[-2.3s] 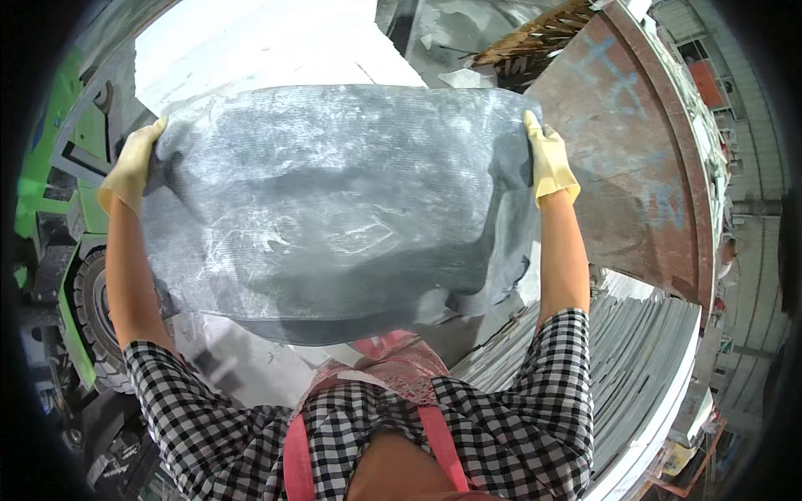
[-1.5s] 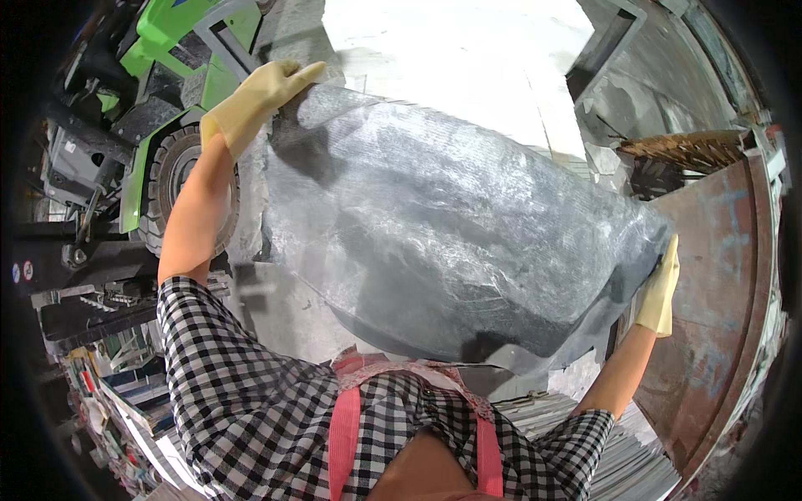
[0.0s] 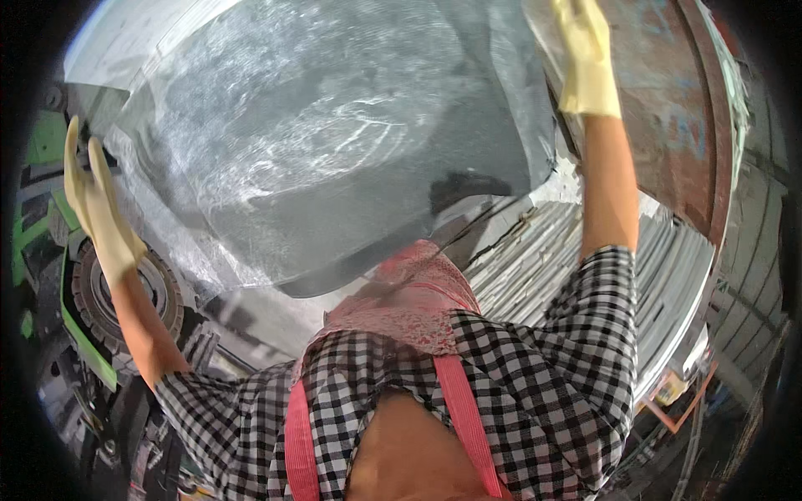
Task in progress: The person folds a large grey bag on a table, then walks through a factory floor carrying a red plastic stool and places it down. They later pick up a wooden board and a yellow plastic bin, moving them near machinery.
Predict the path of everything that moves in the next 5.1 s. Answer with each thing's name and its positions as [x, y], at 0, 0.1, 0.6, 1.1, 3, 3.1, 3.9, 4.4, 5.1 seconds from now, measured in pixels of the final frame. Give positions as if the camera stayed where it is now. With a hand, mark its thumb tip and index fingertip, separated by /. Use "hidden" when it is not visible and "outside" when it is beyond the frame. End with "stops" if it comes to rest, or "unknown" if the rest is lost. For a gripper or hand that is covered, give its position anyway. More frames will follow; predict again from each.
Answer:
large grey bag with black straps: [332, 138] [341, 130] [341, 130] [341, 130] [341, 130] [341, 130] [242, 135] [262, 134] [248, 167]
left hand: [100, 135]/[89, 117] [132, 149]/[125, 122] [185, 266]/[179, 245] [241, 346]/[242, 333] [207, 371]/[200, 356] [174, 332]/[164, 323] [195, 272]/[180, 256] [102, 205]/[85, 189] [152, 237]/[134, 225]
right hand: outside [503, 35]/[508, 11] [569, 127]/[555, 114] [472, 169]/[464, 151] [352, 89]/[308, 96] [374, 64]/[329, 67] [370, 145]/[349, 157] [364, 141]/[345, 146] [354, 89]/[346, 70]

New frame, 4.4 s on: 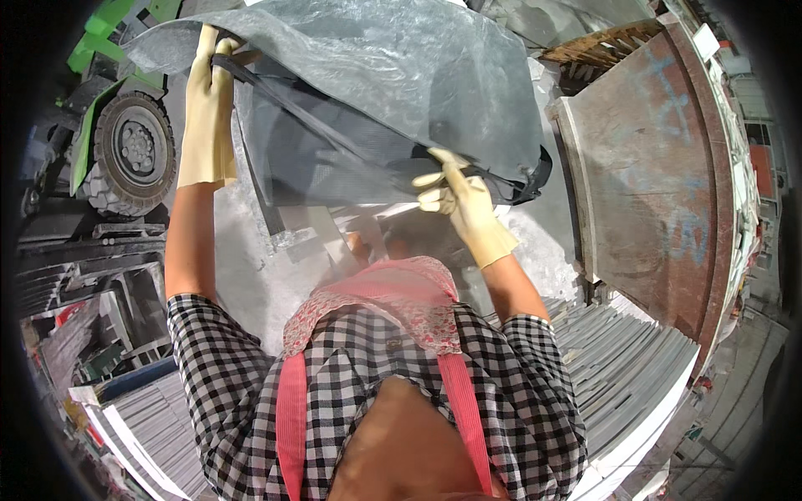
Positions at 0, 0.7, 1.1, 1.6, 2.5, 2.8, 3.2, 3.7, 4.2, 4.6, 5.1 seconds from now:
large grey bag with black straps: [382, 100] [334, 129] [328, 147] [326, 155] [354, 150] [358, 128] [343, 136] [364, 114] [337, 128] [303, 144] [292, 189]
left hand: [229, 39]/[223, 16] [222, 112]/[215, 90] [230, 111]/[240, 87] [226, 108]/[224, 93] [194, 113]/[228, 91] [257, 183]/[288, 206] [245, 179]/[269, 206] [229, 219]/[253, 217] [231, 196]/[253, 189] [190, 205]/[196, 199] [169, 260]/[164, 250]
right hand: [453, 159]/[432, 155] [466, 118]/[470, 100] [437, 121]/[429, 101] [452, 94]/[425, 63] [458, 194]/[451, 172] [509, 201]/[499, 194] [515, 156]/[522, 142] [501, 156]/[509, 150] [531, 140]/[533, 135] [506, 143]/[506, 139] [500, 184]/[497, 161]

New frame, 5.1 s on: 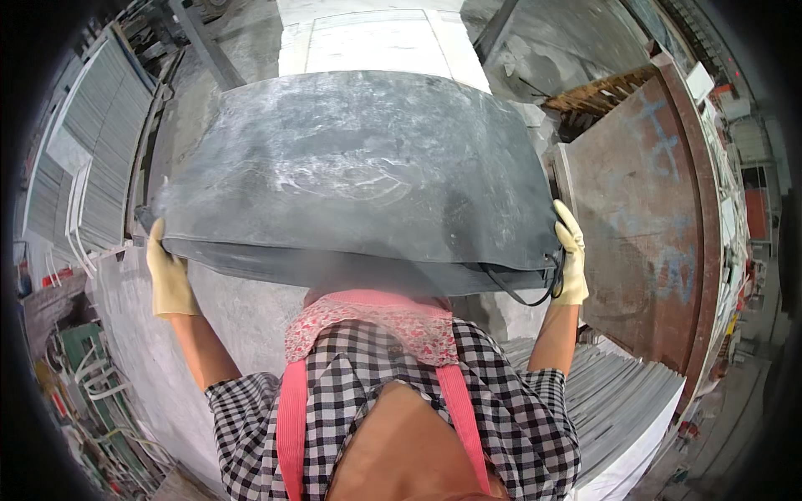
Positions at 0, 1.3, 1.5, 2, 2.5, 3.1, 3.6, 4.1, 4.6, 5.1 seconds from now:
large grey bag with black straps: [361, 182] [336, 187] [337, 180] [340, 165] [342, 160] [380, 162] [432, 175] [464, 185] [483, 182] [525, 171]
left hand: [169, 228]/[167, 214] [132, 199]/[140, 196] [126, 164]/[135, 175] [137, 153]/[145, 147] [154, 169]/[149, 157] [222, 105]/[224, 109] [387, 150]/[394, 125] [431, 195]/[439, 177] [411, 180]/[416, 167] [490, 184]/[510, 156]
right hand: [556, 229]/[554, 207] [412, 182]/[403, 153] [404, 198]/[391, 165] [397, 272]/[391, 245] [460, 150]/[460, 151] [486, 125]/[493, 121] [483, 141]/[495, 134] [597, 211]/[619, 188] [537, 204]/[538, 222] [559, 212]/[572, 218]

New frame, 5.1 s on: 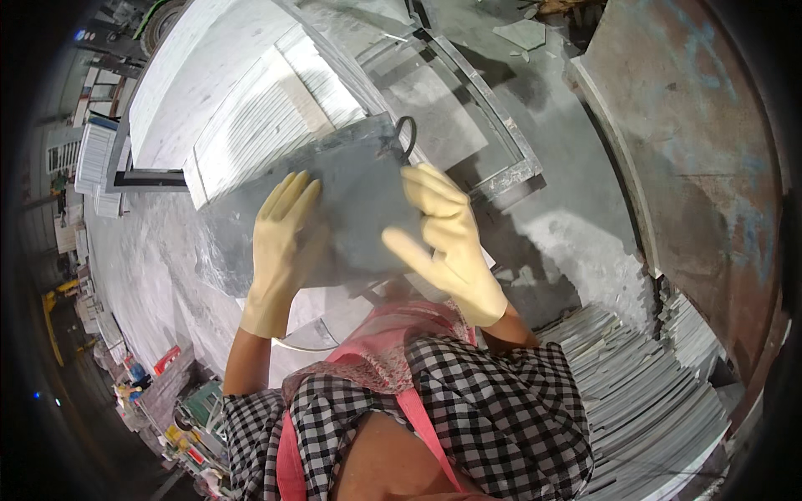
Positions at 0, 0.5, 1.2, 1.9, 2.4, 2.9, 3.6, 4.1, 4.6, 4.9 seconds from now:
large grey bag with black straps: [320, 207] [314, 206] [293, 224] [288, 234] [330, 221] [305, 221] [278, 217] [252, 235] [262, 228] [264, 222]
left hand: [314, 228]/[315, 185] [334, 220]/[349, 181] [347, 248]/[333, 198] [331, 204]/[341, 183] [391, 260]/[389, 210] [396, 252]/[406, 220] [202, 264]/[208, 257] [210, 246]/[207, 229] [198, 244]/[196, 245] [198, 240]/[196, 239]
right hand: [390, 240]/[434, 232] [409, 186]/[437, 167] [439, 165]/[440, 143] [352, 197]/[365, 174] [582, 192]/[577, 169] [436, 192]/[445, 180] [343, 213]/[335, 199] [292, 201]/[289, 171] [246, 208]/[253, 174] [254, 191]/[263, 168]

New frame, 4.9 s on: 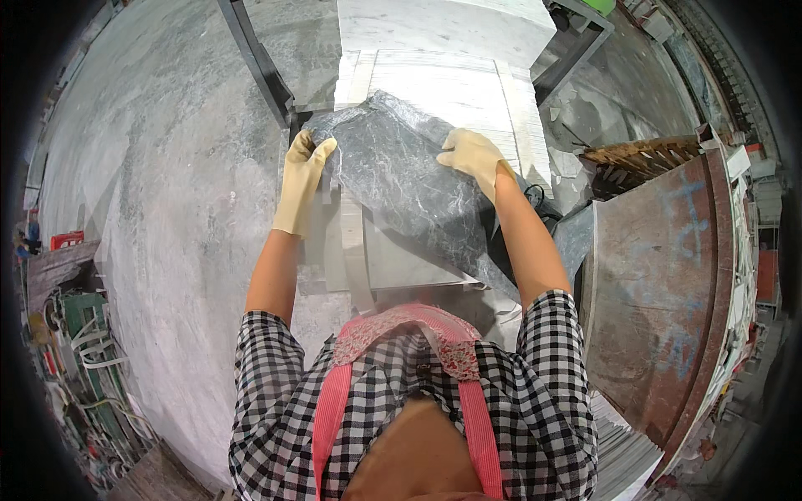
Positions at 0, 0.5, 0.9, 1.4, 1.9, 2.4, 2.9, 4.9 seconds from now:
large grey bag with black straps: [432, 188] [428, 185] [443, 189] [451, 200] [445, 205] [512, 226] stops
left hand: [332, 141]/[325, 139] [337, 145]/[316, 136] [339, 138]/[316, 128] [339, 140]/[327, 145] [354, 126]/[340, 116] [488, 231]/[479, 205] [469, 221]/[460, 216] [538, 236]/[545, 219]
right hand: [436, 156]/[450, 146] [454, 130]/[461, 109] [404, 188]/[415, 159] [457, 194]/[476, 169] [411, 200]/[421, 171] [436, 269]/[430, 249] [540, 250]/[564, 230] [556, 289]/[576, 260]

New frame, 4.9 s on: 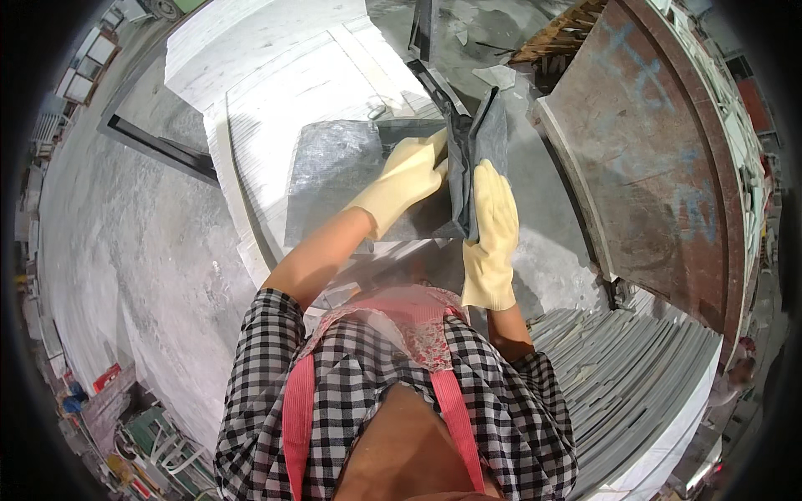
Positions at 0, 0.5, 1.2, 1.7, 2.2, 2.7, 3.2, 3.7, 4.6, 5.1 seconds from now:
large grey bag with black straps: [395, 178] [405, 184] [397, 181] [394, 166] [387, 134] [329, 154] [210, 241] [166, 315] [173, 406] [181, 450]
left hand: [443, 165]/[445, 144] [383, 123]/[396, 86] [325, 171]/[310, 160] [319, 143]/[303, 134] [366, 134]/[333, 123] [335, 193]/[299, 182] [240, 297]/[229, 255] [197, 345]/[188, 321] [177, 416]/[186, 400] [191, 454]/[198, 450]
right hand: [480, 212]/[478, 169] [431, 226]/[433, 187] [484, 173]/[511, 159] [475, 157]/[486, 144] [393, 148]/[405, 121] [345, 191]/[347, 167] [240, 283]/[250, 259] [197, 348]/[189, 327] [173, 382]/[164, 378] [167, 425]/[160, 426]

